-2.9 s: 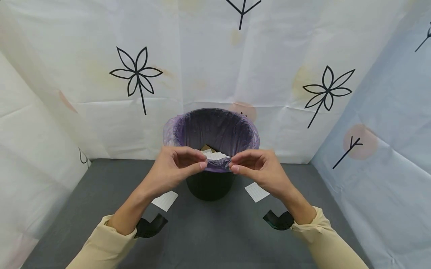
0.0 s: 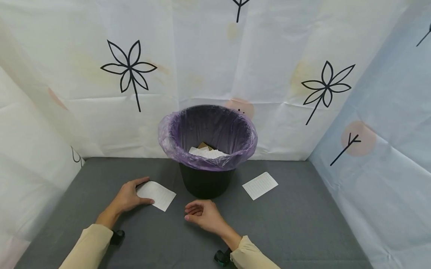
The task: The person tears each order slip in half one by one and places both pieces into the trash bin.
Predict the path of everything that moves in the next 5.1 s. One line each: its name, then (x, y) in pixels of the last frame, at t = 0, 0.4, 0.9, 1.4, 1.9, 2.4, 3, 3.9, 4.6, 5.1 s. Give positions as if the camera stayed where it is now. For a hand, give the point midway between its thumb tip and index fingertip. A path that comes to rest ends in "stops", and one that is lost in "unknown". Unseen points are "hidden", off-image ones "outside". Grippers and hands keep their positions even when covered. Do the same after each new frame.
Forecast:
white lined order slip: (157, 195) (159, 198) (163, 200) (164, 202) (166, 204) (166, 209) (172, 212) (202, 204) (214, 203) (217, 204)
left hand: (149, 191) (153, 194) (158, 198) (160, 200) (160, 200) (160, 195) (168, 202) (196, 197) (212, 195) (216, 195)
right hand: (183, 215) (174, 207) (170, 205) (171, 207) (172, 209) (175, 208) (180, 204) (210, 197) (220, 194) (220, 193)

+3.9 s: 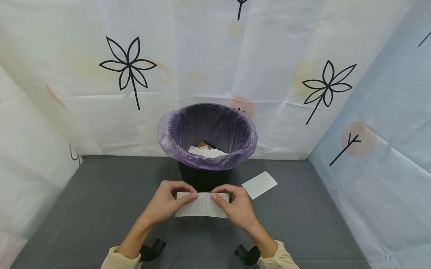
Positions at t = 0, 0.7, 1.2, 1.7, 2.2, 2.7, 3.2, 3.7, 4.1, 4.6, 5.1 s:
white lined order slip: (202, 205) (215, 203) (218, 204) (218, 202) (214, 204) (212, 203) (212, 201) (214, 203) (212, 202) (211, 199) (201, 193)
left hand: (195, 197) (211, 194) (215, 194) (215, 193) (214, 192) (213, 191) (212, 189) (212, 191) (209, 190) (209, 186) (203, 179)
right hand: (210, 196) (219, 194) (219, 193) (219, 194) (217, 193) (216, 193) (217, 189) (219, 190) (219, 190) (220, 189) (225, 188)

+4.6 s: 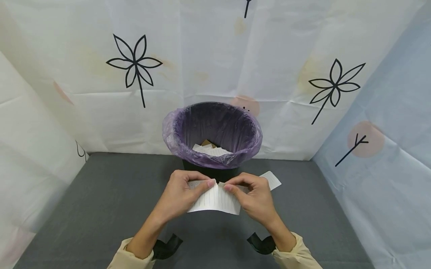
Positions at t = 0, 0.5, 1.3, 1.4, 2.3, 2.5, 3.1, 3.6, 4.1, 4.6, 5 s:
white lined order slip: (215, 198) (205, 192) (191, 182) (189, 180) (176, 135) (181, 124) (196, 106) (197, 99) (201, 105) (206, 112) hidden
torn half of white order slip: hidden hidden (239, 187) (240, 185) (259, 140) (259, 127) (246, 110) (240, 104) (234, 104) hidden hidden
left hand: (213, 184) (208, 177) (194, 167) (192, 165) (181, 119) (186, 107) (201, 89) (204, 82) (207, 91) (209, 96) (208, 98)
right hand: (224, 188) (229, 187) (243, 179) (245, 176) (261, 126) (260, 113) (243, 93) (235, 87) (228, 93) (227, 98) (228, 103)

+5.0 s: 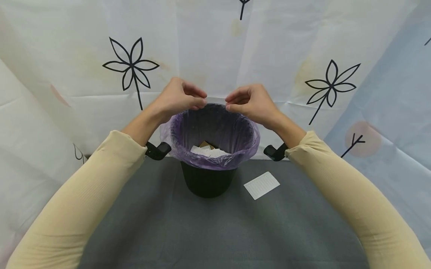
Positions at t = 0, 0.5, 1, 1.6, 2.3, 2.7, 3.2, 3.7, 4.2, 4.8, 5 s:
left hand: (205, 100) (200, 114) (194, 130) (195, 156) (209, 185) (216, 198) (219, 203) (223, 212) (224, 215) stops
right hand: (225, 104) (232, 115) (238, 134) (244, 157) (247, 181) (249, 186) (256, 184) (264, 179) (265, 182) (261, 190) (260, 193)

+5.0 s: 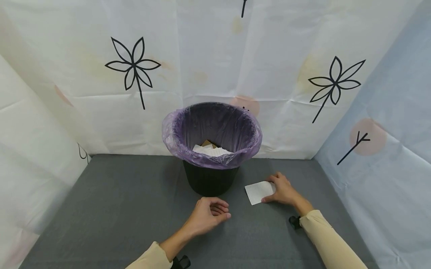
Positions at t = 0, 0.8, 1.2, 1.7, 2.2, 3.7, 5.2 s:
white lined order slip: (261, 192) (256, 200) (247, 206) (237, 209) (231, 208) (223, 207) (219, 210)
left hand: (229, 213) (229, 204) (234, 202) (232, 205) (226, 202) (223, 199) (220, 198)
right hand: (263, 193) (257, 199) (247, 204) (238, 205) (233, 203) (224, 199) (221, 199)

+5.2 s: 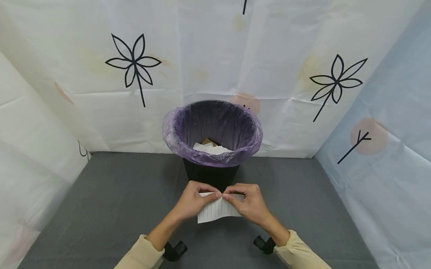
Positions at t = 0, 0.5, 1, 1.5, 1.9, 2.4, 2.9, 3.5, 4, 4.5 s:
white lined order slip: (220, 208) (220, 206) (220, 206) (216, 201) (207, 196) (204, 191) (196, 193) (174, 178) (164, 152) (169, 127)
torn half of white order slip: hidden hidden hidden hidden hidden hidden (243, 196) (265, 175) (272, 157) (276, 137)
left hand: (220, 196) (219, 194) (216, 195) (212, 191) (208, 187) (204, 183) (199, 182) (175, 166) (165, 139) (170, 110)
right hand: (222, 197) (223, 196) (224, 196) (225, 196) (228, 195) (235, 193) (244, 189) (268, 165) (275, 146) (278, 122)

